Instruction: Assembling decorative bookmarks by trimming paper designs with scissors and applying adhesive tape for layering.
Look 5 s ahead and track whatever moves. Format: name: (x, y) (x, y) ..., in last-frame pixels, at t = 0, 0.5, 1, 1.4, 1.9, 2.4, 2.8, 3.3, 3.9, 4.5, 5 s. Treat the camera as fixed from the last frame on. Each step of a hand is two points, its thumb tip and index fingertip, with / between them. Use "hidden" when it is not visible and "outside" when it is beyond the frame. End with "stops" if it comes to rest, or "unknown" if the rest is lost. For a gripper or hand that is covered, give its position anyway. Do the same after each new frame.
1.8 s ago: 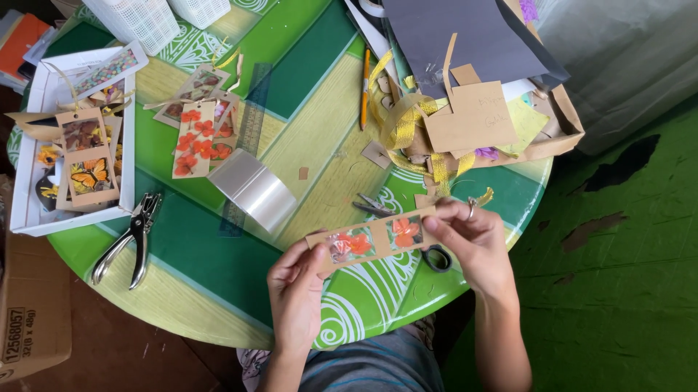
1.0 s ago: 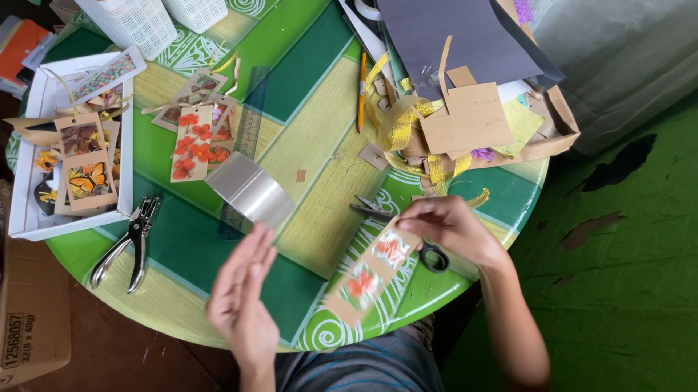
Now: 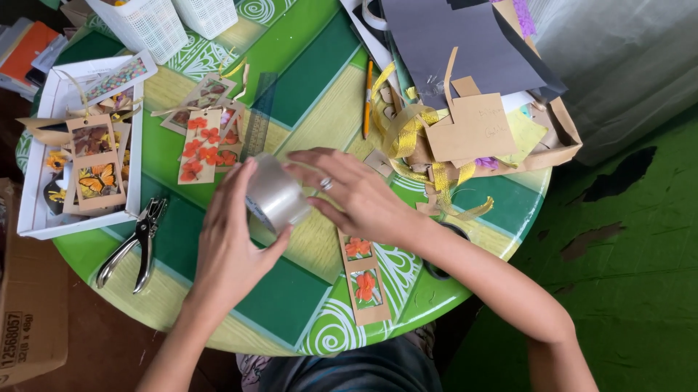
roll of clear tape: (274, 195) (271, 197) (283, 197) (289, 203) (276, 197) (303, 234) (308, 237) (302, 221) (294, 229) stops
left hand: (289, 229)/(249, 161) (289, 223)/(250, 164) (299, 223)/(272, 165) (310, 227)/(279, 172) (292, 226)/(265, 171) (328, 245)/(311, 195) (325, 232)/(315, 201) (313, 224)/(311, 195) (308, 228)/(306, 199) (291, 186)/(296, 196) (290, 184)/(313, 174)
right hand: (301, 199)/(287, 172) (275, 209)/(288, 200) (291, 199)/(292, 199) (288, 199)/(288, 195) (302, 226)/(312, 232) (289, 199)/(312, 204) (317, 216)/(320, 232) (288, 198)/(314, 204) (291, 193)/(244, 171) (274, 168)/(231, 146) (377, 142)/(395, 147)

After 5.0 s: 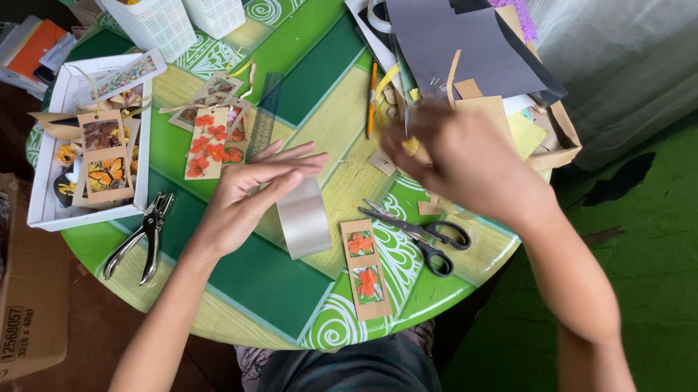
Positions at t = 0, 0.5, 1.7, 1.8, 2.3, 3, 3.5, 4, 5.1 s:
black-handled scissors: (412, 230) (412, 229) (379, 165) (368, 164) (351, 165) stops
left hand: (300, 179)/(322, 171) (304, 212)/(319, 160) (306, 210)/(316, 157) stops
right hand: (385, 141)/(402, 145) (432, 257)/(443, 240) (412, 205)/(375, 164) (406, 201)/(367, 162) (397, 196)/(350, 161) (396, 188)/(352, 157) stops

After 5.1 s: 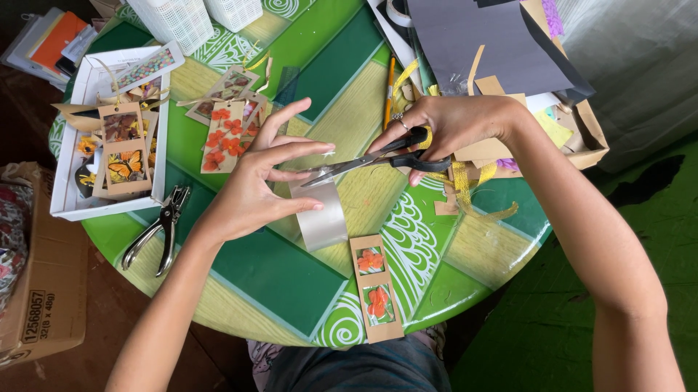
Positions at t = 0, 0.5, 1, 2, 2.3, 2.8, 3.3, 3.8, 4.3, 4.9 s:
roll of clear tape: (320, 215) (321, 214) (320, 214) (319, 215) (320, 215) (319, 213) (315, 195) (308, 172) stops
black-handled scissors: (371, 159) (370, 160) (367, 160) (355, 162) (360, 162) (385, 153) (404, 165) (401, 184) stops
piece of clear tape: hidden hidden hidden hidden hidden (310, 158) (307, 105) (304, 110) (330, 161) (370, 167)
left hand: (323, 206)/(332, 150) (321, 207)/(332, 150) (321, 205)/(332, 151) (323, 206)/(333, 152) (322, 207)/(331, 146) (321, 207)/(330, 146) (315, 179)/(305, 74) (312, 170)/(315, 89) (297, 182)/(362, 139) (312, 184)/(390, 136)
right hand: (415, 187)/(368, 155) (415, 187)/(366, 156) (406, 179)/(366, 156) (396, 191)/(351, 158) (396, 180)/(357, 161) (422, 176)/(381, 148) (430, 190)/(410, 152) (425, 211)/(415, 175) (401, 161)/(397, 126) (392, 182)/(392, 179)

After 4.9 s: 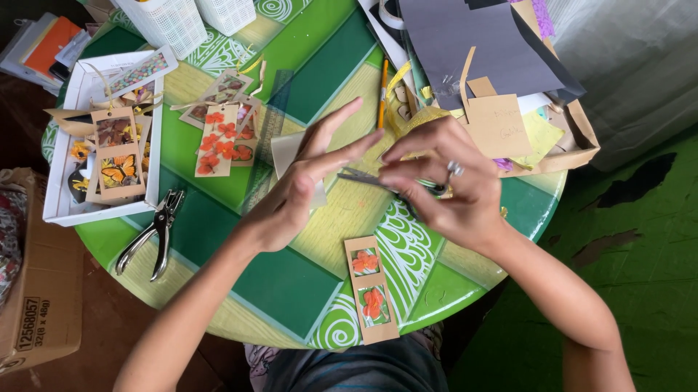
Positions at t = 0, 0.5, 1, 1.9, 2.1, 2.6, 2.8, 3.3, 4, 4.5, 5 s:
piece of clear tape: (360, 166) (409, 164) (409, 179) (416, 186) (419, 209) (418, 229) (411, 233) (404, 242) (434, 181) (413, 238) (397, 226)
left hand: (302, 182)/(380, 135) (409, 212)/(403, 175) (417, 205)/(424, 197) (410, 212)/(407, 206) (407, 229)/(409, 202) (398, 236)/(408, 232) (399, 242)/(404, 237) (401, 247)/(399, 245) (381, 289)/(389, 301) unknown
right hand: (383, 181)/(383, 177) (444, 162)/(459, 152) (435, 179)/(454, 171) (442, 180)/(465, 177) (445, 198)/(461, 190) (441, 216)/(453, 203) (434, 219)/(446, 207) (423, 228)/(437, 214) (456, 177)/(470, 166) (436, 237)/(430, 229) (415, 242)/(408, 220)

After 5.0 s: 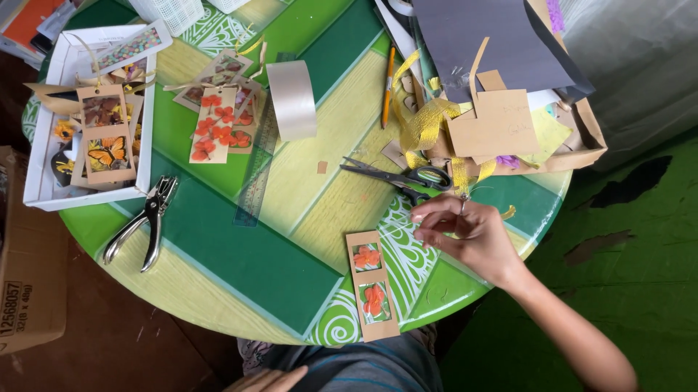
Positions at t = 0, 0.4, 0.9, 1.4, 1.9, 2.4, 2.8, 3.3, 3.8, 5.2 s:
piece of clear tape: (400, 223) (377, 237) (375, 248) (371, 247) (372, 246) (365, 253) stops
left hand: outside/(302, 363) (347, 285)/(346, 266) (264, 286)/(263, 313) (47, 374)/(36, 335) (267, 341)/(245, 327) outside/(305, 373) (364, 281)/(352, 245) (361, 278)/(348, 265) (360, 282)/(348, 261) (360, 280)/(349, 271)
right hand: (418, 240)/(412, 218) (403, 249)/(392, 232) (394, 260)/(391, 240) (390, 263)/(387, 245) (393, 261)/(389, 243) (382, 267)/(378, 242) (379, 266)/(381, 240) (379, 263)/(379, 244) (377, 265)/(381, 246) (369, 258)/(378, 240)

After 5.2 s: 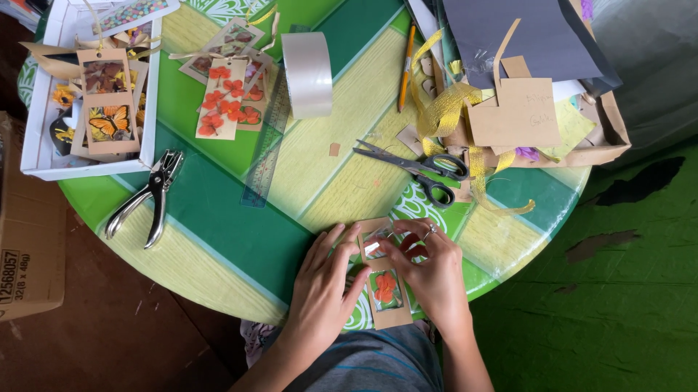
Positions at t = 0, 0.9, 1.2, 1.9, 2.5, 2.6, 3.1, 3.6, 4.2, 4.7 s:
left hand: (371, 269)/(360, 259) (370, 271)/(366, 265) (371, 271)/(367, 260) (371, 270)/(363, 264) (372, 272)/(371, 245) (372, 271)/(369, 246) (371, 271)/(367, 238) (370, 270)/(365, 237) (369, 270)/(366, 256) (356, 272)/(372, 259)
right hand: (381, 247)/(391, 229) (379, 245)/(390, 227) (381, 245)/(389, 231) (388, 233)/(390, 229) (390, 229)/(390, 226) (389, 229)/(389, 226) (389, 230)/(390, 224) (391, 230)/(389, 223) (386, 242)/(388, 227) (386, 246)/(386, 225)

